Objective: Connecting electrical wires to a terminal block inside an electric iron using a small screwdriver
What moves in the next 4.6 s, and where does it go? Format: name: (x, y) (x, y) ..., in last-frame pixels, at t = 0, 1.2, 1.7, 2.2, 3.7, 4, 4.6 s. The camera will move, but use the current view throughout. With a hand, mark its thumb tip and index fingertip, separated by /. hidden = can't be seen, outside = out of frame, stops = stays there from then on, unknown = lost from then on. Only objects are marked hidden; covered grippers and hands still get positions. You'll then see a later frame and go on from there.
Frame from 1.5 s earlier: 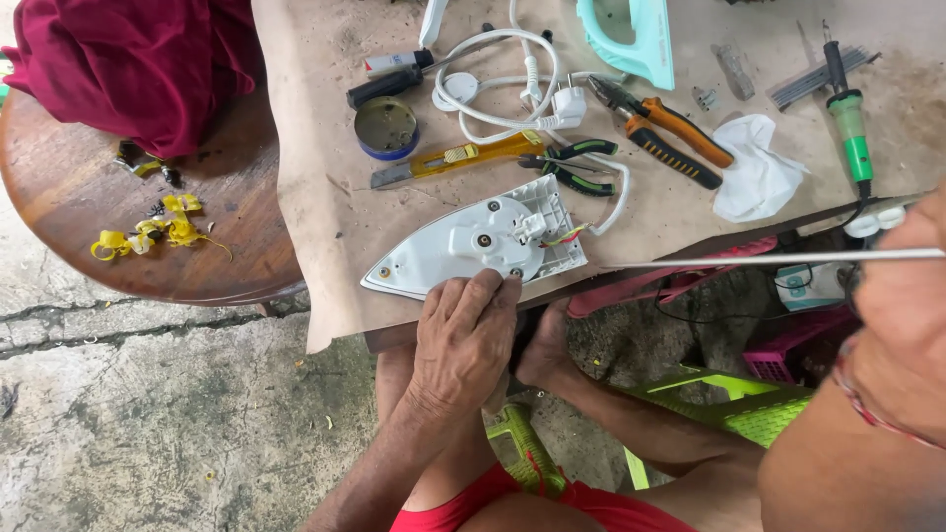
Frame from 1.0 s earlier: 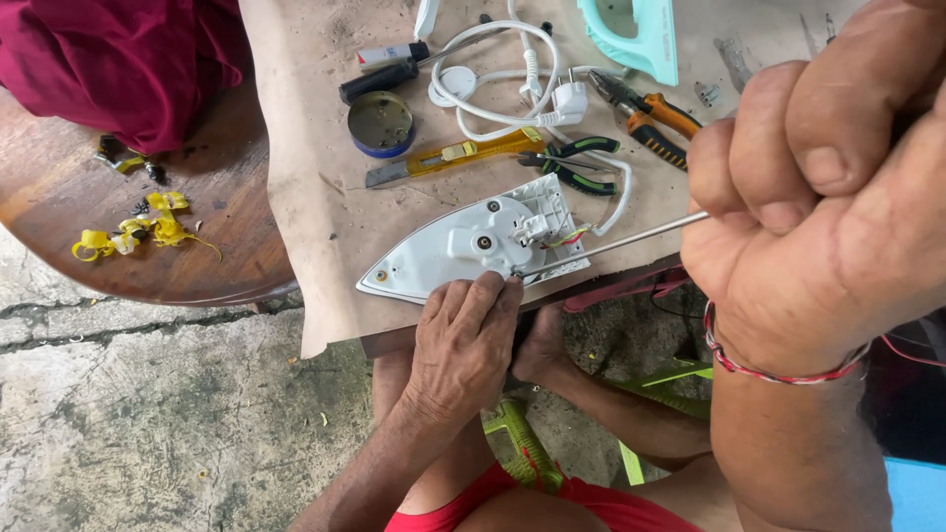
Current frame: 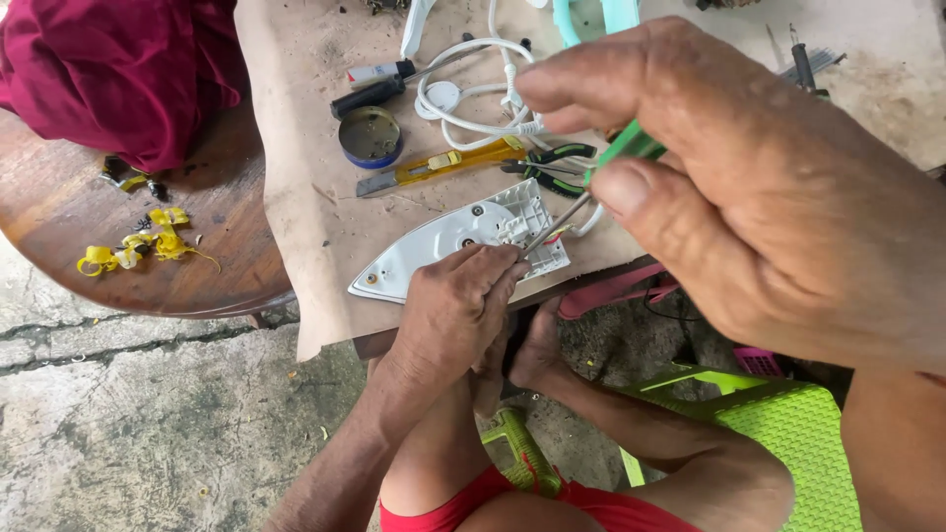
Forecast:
long green-handled screwdriver: (591, 192) (586, 167) (580, 172) hidden (521, 243) (548, 227) (504, 206)
left hand: (524, 266)/(516, 254) (499, 268)/(521, 243) (513, 268)/(521, 246) (567, 224)/(573, 231) (548, 238)/(547, 259) (544, 239)/(565, 232) (530, 236)/(547, 240)
right hand: (575, 152)/(612, 104) (569, 143)/(572, 23) (561, 131)/(579, 28) (665, 26)/(616, 84) (658, 102)/(582, 150) (591, 40)/(513, 55) (529, 92)/(460, 74)

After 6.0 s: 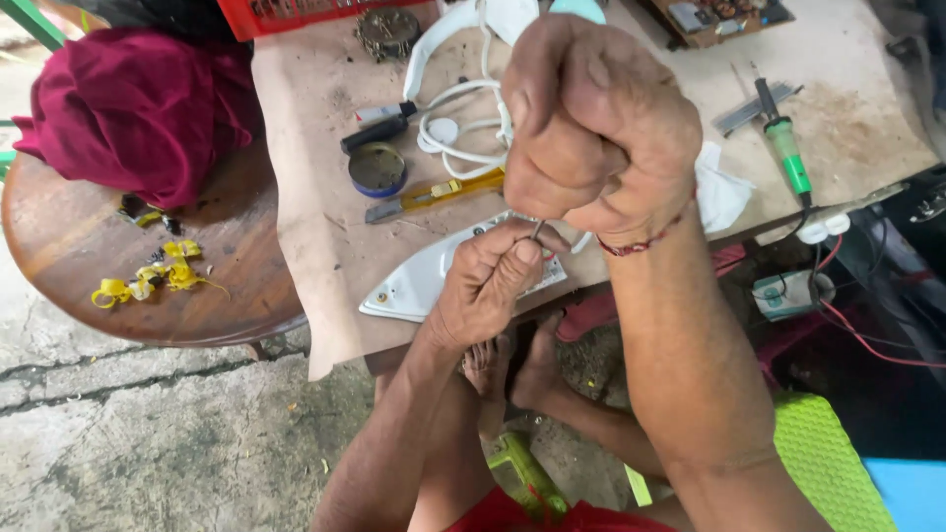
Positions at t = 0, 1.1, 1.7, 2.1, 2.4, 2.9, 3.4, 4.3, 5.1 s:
long green-handled screwdriver: (540, 226) (539, 211) (563, 187) (556, 196) (550, 202) (546, 198) (550, 204) (558, 214) (514, 109)
left hand: (532, 242)/(562, 243) (531, 261)/(551, 236) (548, 252)/(553, 214) (544, 253)/(553, 223) (539, 258)/(534, 237) (532, 260)/(538, 243) (530, 262)/(540, 243) (512, 282)/(541, 255) (502, 189)/(494, 190)
right hand: (584, 74)/(525, 115) (602, 100)/(544, 99) (632, 50)/(547, 50) (634, 47)/(580, 95) (626, 97)/(537, 92) (635, 29)/(590, 41) (594, 89)/(522, 121) (660, 42)/(605, 76) outside/(578, 33)

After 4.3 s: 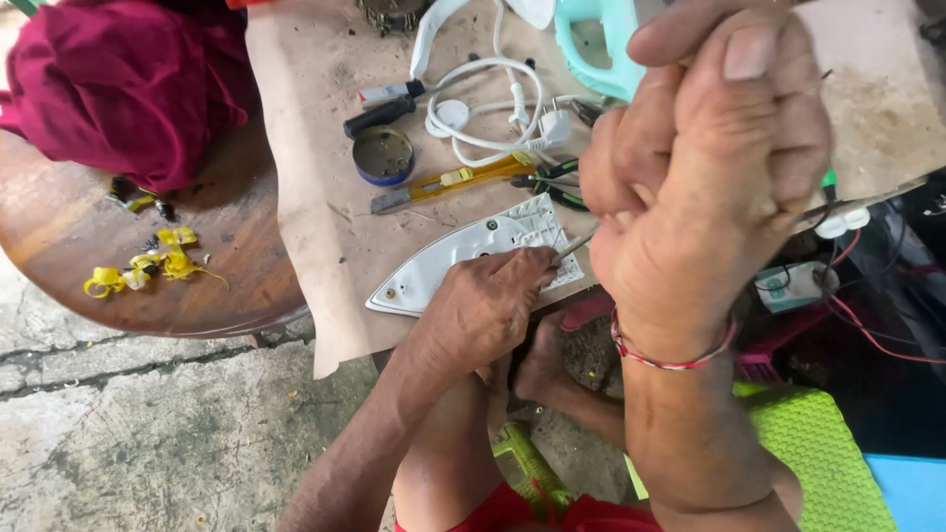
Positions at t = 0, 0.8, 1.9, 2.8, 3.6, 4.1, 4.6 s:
long green-handled screwdriver: (584, 238) (530, 109) (514, 128) (498, 110) (534, 122) (514, 115) (512, 98)
left hand: (520, 288)/(551, 259) (509, 189)/(501, 190) (511, 196)/(499, 195) (498, 203)/(501, 187) (515, 194)/(509, 181) (507, 191)/(503, 185) (493, 198)/(505, 176)
right hand: (725, 35)/(644, 73) outside/(606, 18) outside/(560, 14) outside/(543, 1) outside/(601, 3) outside/(577, 14) outside

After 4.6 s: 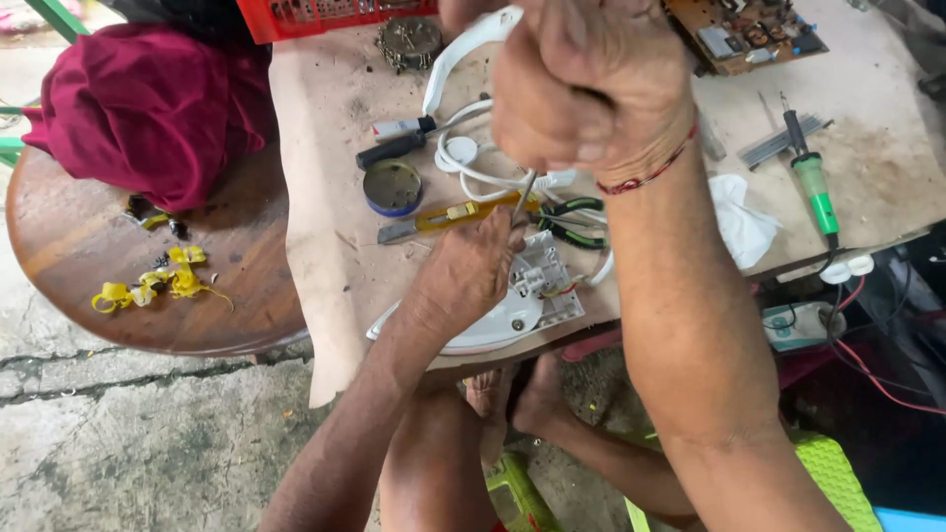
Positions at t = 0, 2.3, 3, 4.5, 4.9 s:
long green-handled screwdriver: (531, 180) (591, 182) (580, 182) (510, 231) (459, 263)
left hand: (503, 247)/(516, 226) (539, 210)/(553, 241) (526, 206)/(539, 239) (406, 302)/(410, 305) (404, 328)/(404, 331)
right hand: (537, 41)/(446, 76) (606, 166)/(648, 173) (569, 158)/(660, 138) (555, 243)/(512, 186) (495, 257)/(473, 230)

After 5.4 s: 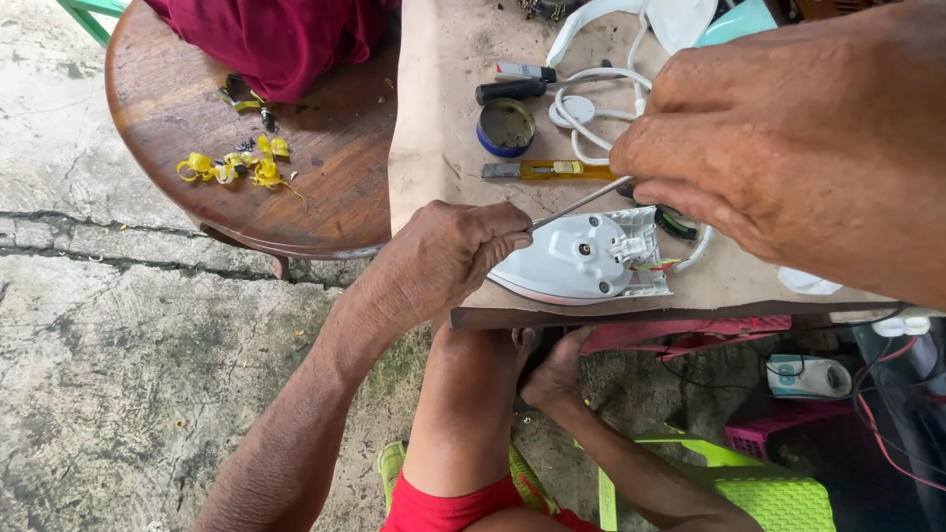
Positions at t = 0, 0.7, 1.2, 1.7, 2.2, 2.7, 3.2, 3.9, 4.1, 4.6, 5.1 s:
white electric iron base: (568, 256) (568, 256) (568, 256) (568, 256) (589, 253) (590, 256) (578, 259) (590, 220) (609, 222) (580, 278) (605, 316)
long green-handled screwdriver: (606, 189) (562, 206) (524, 206) (719, 216) (725, 490) (655, 466) (701, 440) (732, 238) (723, 232) (752, 250) (751, 246)
left hand: (526, 240)/(518, 244) (497, 240)/(516, 238) (491, 249)/(512, 234) (547, 294)/(516, 230) (600, 327)/(591, 211) (591, 323)/(594, 213) (572, 323)/(555, 226) (595, 275)/(566, 237) (607, 294)/(583, 211) (561, 322)/(591, 227) (571, 309)/(623, 254)
right hand: (696, 140)/(665, 109) (674, 186)/(667, 181) (627, 139)/(664, 178) (750, 225)/(846, 244) (728, 531)/outside (657, 508)/(637, 512) (701, 490)/(686, 468) (748, 293)/(750, 262) (736, 268)/(736, 243) (768, 270)/(758, 245) (696, 325)/(653, 287)

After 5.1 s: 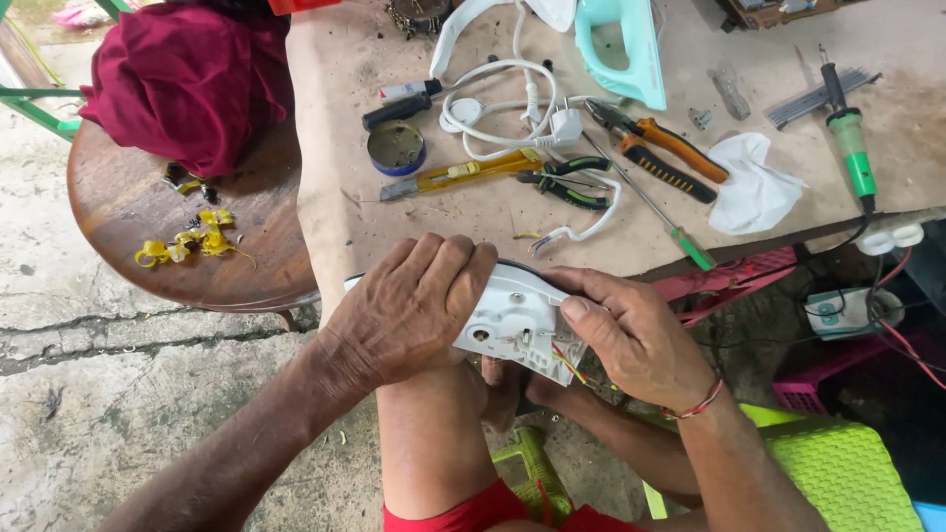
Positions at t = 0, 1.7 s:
white electric iron base: (488, 310) (473, 262)
left hand: (464, 310)/(487, 247) (460, 321)/(475, 215)
right hand: (560, 301)/(526, 272) (589, 246)/(580, 226)

